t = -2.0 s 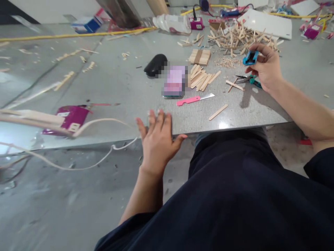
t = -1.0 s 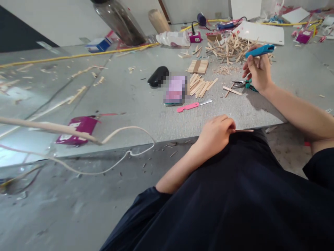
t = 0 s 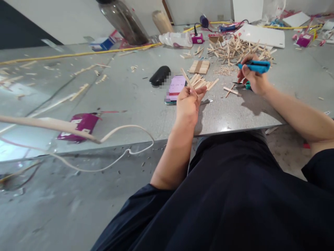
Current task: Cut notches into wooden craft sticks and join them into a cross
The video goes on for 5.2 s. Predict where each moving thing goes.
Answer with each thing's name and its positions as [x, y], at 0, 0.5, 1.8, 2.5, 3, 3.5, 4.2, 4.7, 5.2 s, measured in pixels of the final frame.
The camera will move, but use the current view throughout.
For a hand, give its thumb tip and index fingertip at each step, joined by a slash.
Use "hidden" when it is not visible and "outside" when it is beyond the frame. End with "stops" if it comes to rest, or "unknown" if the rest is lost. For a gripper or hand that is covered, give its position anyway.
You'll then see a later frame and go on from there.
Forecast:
blue utility knife: [254, 66] [241, 88] [247, 114] [251, 116] [248, 120] [245, 116] stops
wooden craft stick: [188, 82] [216, 123] [225, 120] [223, 121] [223, 122] [220, 122] stops
left hand: [196, 83]/[194, 91] [205, 124]/[206, 126] [231, 135]/[224, 125] [224, 127]/[221, 124] [229, 131]/[222, 124] [186, 89]/[165, 78] [190, 80]/[171, 80] [191, 91]/[172, 85] [190, 90]/[177, 82]
right hand: [240, 67]/[241, 65] [228, 93]/[224, 89] [232, 115]/[228, 107] [234, 120]/[230, 115] [232, 122]/[228, 114] [230, 118]/[230, 109] [232, 115]/[232, 106] [231, 116]/[231, 107] [231, 118]/[232, 109]

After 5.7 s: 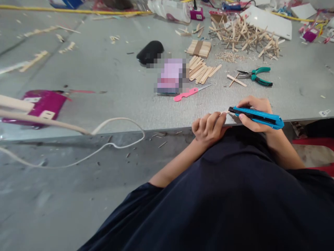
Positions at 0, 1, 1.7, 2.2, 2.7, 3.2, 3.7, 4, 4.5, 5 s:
blue utility knife: [256, 117] [254, 116] [253, 118] [260, 112] [253, 118] [251, 120] [250, 122] [250, 123] [251, 124] [255, 127]
right hand: [238, 117]/[236, 112] [236, 116]/[235, 111] [237, 116]/[235, 113] [239, 107]/[241, 107] [235, 114]/[236, 113] [234, 116]/[234, 114] [235, 117]/[236, 117] [234, 120]/[234, 117] [235, 121]/[236, 118] [237, 123]/[239, 120]

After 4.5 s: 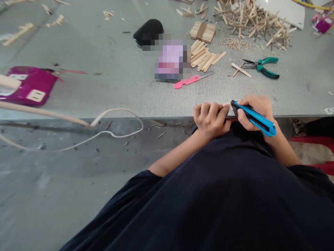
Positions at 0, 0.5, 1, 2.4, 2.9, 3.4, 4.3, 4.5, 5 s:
left hand: [231, 117]/[228, 106] [232, 116]/[227, 106] [234, 118]/[226, 105] [233, 117]/[226, 105] [234, 121]/[223, 111] [233, 120]/[236, 119] [226, 122]/[234, 109] stops
right hand: [237, 113]/[239, 110] [239, 115]/[241, 113] [237, 109]/[237, 106] [238, 115]/[238, 111] [240, 106]/[239, 105] [236, 106]/[237, 103] [240, 108]/[238, 107] stops

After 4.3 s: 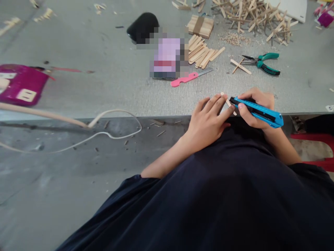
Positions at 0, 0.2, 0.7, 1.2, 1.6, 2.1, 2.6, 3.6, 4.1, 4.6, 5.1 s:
blue utility knife: [256, 112] [256, 111] [255, 112] [255, 112] [254, 112] [255, 112] [254, 112] [252, 117] [253, 118] [256, 119] [257, 118]
left hand: [226, 120]/[233, 107] [227, 120]/[234, 107] [227, 120]/[233, 107] [229, 119]/[233, 107] [227, 119]/[234, 107] [228, 119]/[234, 107] [233, 114]/[224, 99] stops
right hand: [239, 106]/[238, 105] [239, 106]/[238, 104] [237, 106]/[236, 105] [237, 108]/[236, 104] [238, 107]/[237, 105] [237, 107]/[236, 104] [236, 108]/[237, 105] [238, 113]/[236, 108] [239, 112]/[238, 110] stops

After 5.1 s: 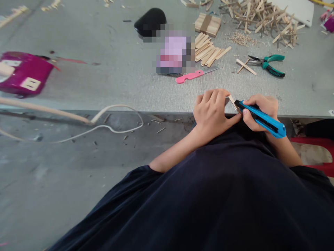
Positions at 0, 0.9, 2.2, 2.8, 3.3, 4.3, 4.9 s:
blue utility knife: [260, 119] [255, 122] [259, 119] [257, 121] [256, 121] [261, 120] [260, 108]
left hand: [236, 111]/[228, 99] [228, 117]/[228, 112] [228, 116]/[225, 112] [233, 118]/[225, 107] [234, 121]/[227, 107] [235, 119]/[225, 109] [228, 120]/[223, 108]
right hand: [244, 112]/[243, 108] [240, 115]/[238, 113] [243, 112]/[241, 111] [242, 115]/[242, 112] [240, 116]/[241, 113] [244, 115]/[244, 112] [243, 104]/[243, 89]

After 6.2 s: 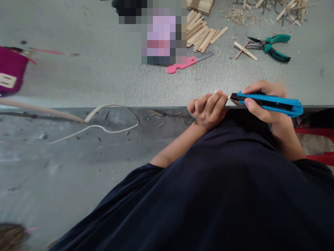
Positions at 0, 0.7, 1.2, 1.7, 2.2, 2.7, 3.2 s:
right hand: [243, 102]/[240, 98] [238, 110]/[240, 100] [242, 110]/[239, 104] [243, 109]/[239, 103] [244, 110]/[240, 104] stops

